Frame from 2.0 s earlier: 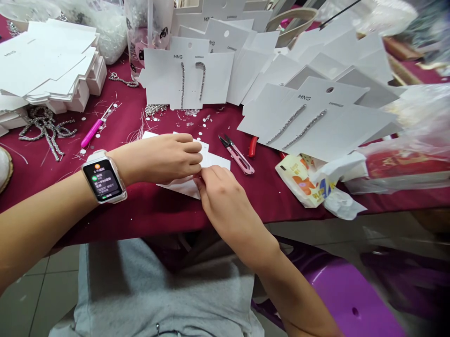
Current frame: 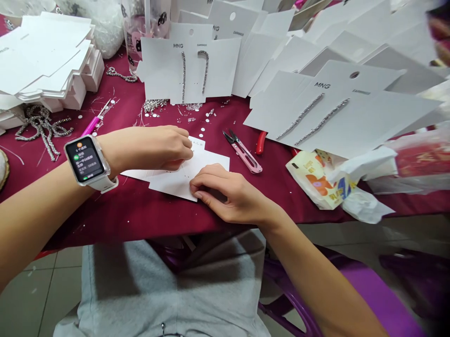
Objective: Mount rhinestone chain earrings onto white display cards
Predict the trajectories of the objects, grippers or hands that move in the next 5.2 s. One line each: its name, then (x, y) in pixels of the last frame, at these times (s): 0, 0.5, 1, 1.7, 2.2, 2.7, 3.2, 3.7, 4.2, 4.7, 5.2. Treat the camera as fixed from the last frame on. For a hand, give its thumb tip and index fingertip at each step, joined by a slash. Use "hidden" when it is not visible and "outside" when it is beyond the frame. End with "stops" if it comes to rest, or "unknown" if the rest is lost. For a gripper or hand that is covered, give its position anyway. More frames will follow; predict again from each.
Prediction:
pink thread snips: (245, 153) (245, 153) (239, 147) (252, 161) (207, 177) (204, 176) (217, 182) (211, 182) (204, 179) (201, 179) (254, 149)
left hand: (182, 163)/(171, 173) (184, 162)/(178, 170) (180, 162)/(179, 165) (180, 161)/(179, 163) (182, 160)/(179, 161) (182, 160)/(178, 161) (168, 134)/(153, 142) (171, 197)/(185, 184) (171, 197)/(186, 189) (170, 198)/(183, 190) (163, 169)/(151, 174)
right hand: (196, 192)/(194, 197) (232, 165)/(233, 156) (242, 160)/(248, 141) (276, 138)/(239, 174) (216, 158)/(222, 181) (212, 159)/(218, 180) (213, 188)/(219, 177) (211, 190)/(213, 175) (212, 188)/(209, 175) (221, 186)/(210, 180) (245, 157)/(248, 147)

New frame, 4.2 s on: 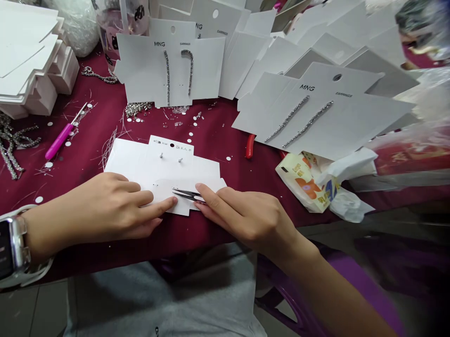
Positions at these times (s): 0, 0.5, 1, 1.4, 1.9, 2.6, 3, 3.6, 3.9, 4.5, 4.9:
pink thread snips: (193, 197) (190, 196) (241, 160) (246, 162) stops
white MNG card with rhinestone earrings: (166, 175) (166, 176) (167, 177) (165, 179) (165, 145) (188, 133) (183, 228) hidden (327, 103) (365, 100) (365, 100)
left hand: (158, 216)/(174, 204) (157, 217)/(172, 205) (147, 186)/(134, 191) (144, 191)/(148, 135) (118, 160)/(109, 75) (92, 134)/(90, 144) (90, 157)/(114, 141) (95, 118)/(138, 137) (87, 120)/(121, 121) (102, 125)/(116, 125) (104, 129)/(113, 129)
right hand: (202, 201)/(199, 187) (212, 200)/(200, 192) (235, 166)/(238, 154) (214, 155)/(208, 137) (194, 110)/(217, 104) (248, 76)/(282, 57) unknown

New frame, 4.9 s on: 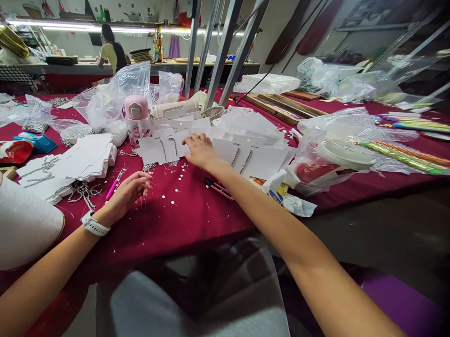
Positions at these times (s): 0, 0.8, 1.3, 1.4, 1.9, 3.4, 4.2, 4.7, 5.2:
white MNG card with rhinestone earrings: (243, 159) (243, 159) (242, 155) (243, 154) (248, 175) (249, 165) (242, 173) (248, 161) (241, 154)
white MNG card with rhinestone earrings: (245, 160) (245, 160) (245, 160) (245, 160) (245, 160) (235, 148) (252, 154) (231, 121) (184, 146)
left hand: (147, 179)/(150, 179) (152, 183)/(153, 184) (157, 183)/(155, 184) (157, 182)/(155, 184) (209, 163)/(209, 150) (213, 138)/(216, 133) (243, 142)/(248, 133) (221, 105)/(217, 98) (169, 132)/(163, 124)
right hand: (188, 152)/(183, 145) (182, 144)/(187, 129) (247, 150)/(249, 137) (250, 152)/(252, 140) (259, 186)/(250, 183) (272, 166)/(264, 163) (266, 177)/(261, 175) (273, 156)/(267, 154) (240, 139)/(237, 128)

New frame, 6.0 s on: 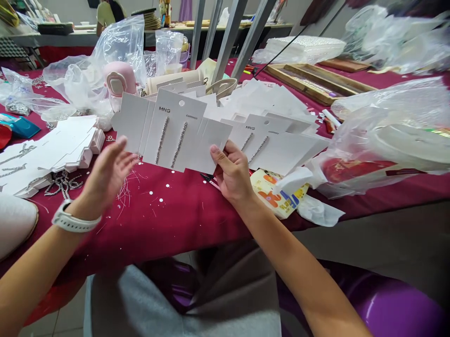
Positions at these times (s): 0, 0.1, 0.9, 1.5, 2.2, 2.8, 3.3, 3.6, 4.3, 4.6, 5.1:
white MNG card with rhinestone earrings: (174, 134) (173, 134) (162, 156) (166, 162) (165, 162) (167, 164) stops
left hand: (127, 140)/(124, 144) (147, 155)/(144, 163) (172, 182)/(172, 182) (177, 193)/(177, 185) (178, 197)/(178, 196) (181, 197)/(178, 199) (180, 198)/(181, 191) (180, 199)/(181, 195) stops
right hand: (210, 148)/(207, 140) (209, 149)/(205, 141) (182, 175)/(183, 176) (180, 182)/(179, 184) (182, 184)/(178, 185) (183, 184)/(179, 187) stops

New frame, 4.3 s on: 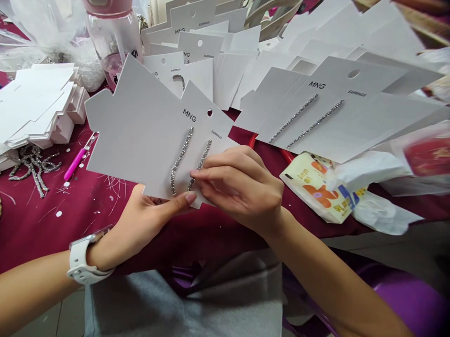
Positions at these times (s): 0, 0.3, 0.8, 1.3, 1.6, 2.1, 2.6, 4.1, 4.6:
white MNG card with rhinestone earrings: (174, 143) (176, 143) (175, 143) (173, 145) (173, 146) (173, 145) (175, 146) (189, 148) (198, 144)
left hand: (196, 195)/(199, 190) (200, 196)/(200, 195) (199, 195)/(200, 191) (197, 196)/(197, 202) (195, 198)/(196, 195) (198, 198)/(200, 198) (196, 200)/(197, 197) (195, 198)/(188, 193) (184, 182)/(153, 198)
right hand: (198, 177)/(193, 180) (204, 176)/(194, 178) (203, 178)/(194, 179) (196, 180)/(193, 183) (196, 179)/(196, 185) (201, 179)/(194, 182) (194, 182)/(193, 183) (255, 136)/(256, 120) (271, 128)/(271, 109)

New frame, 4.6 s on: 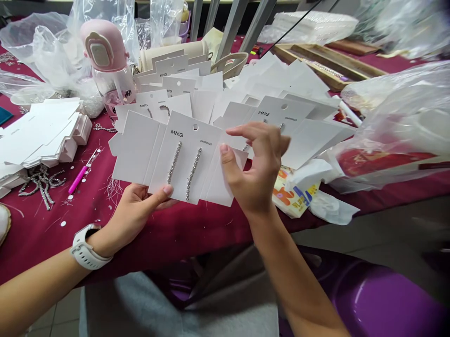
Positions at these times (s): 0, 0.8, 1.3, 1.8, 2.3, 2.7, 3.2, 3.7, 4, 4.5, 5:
white MNG card with rhinestone earrings: (179, 161) (176, 164) (179, 171) (180, 172) (178, 174) (176, 177) (177, 180) stops
left hand: (172, 189)/(148, 204) (172, 193)/(173, 178) (176, 198)/(170, 194) (176, 199)/(180, 194) (176, 200)/(175, 207) (178, 203)/(178, 202) (180, 205)/(182, 183) (180, 202)/(180, 179) (180, 203)/(181, 181) (181, 204)/(180, 177) (181, 207)/(184, 181)
right hand: (227, 149)/(223, 138) (181, 184)/(176, 182) (180, 185)/(180, 186) (179, 188)/(176, 185) (178, 189)/(174, 188) (181, 187)/(178, 186) (179, 192)/(179, 195) (179, 194)/(174, 194) (181, 192)/(174, 194) (179, 195)/(175, 196) (182, 195)/(176, 197)

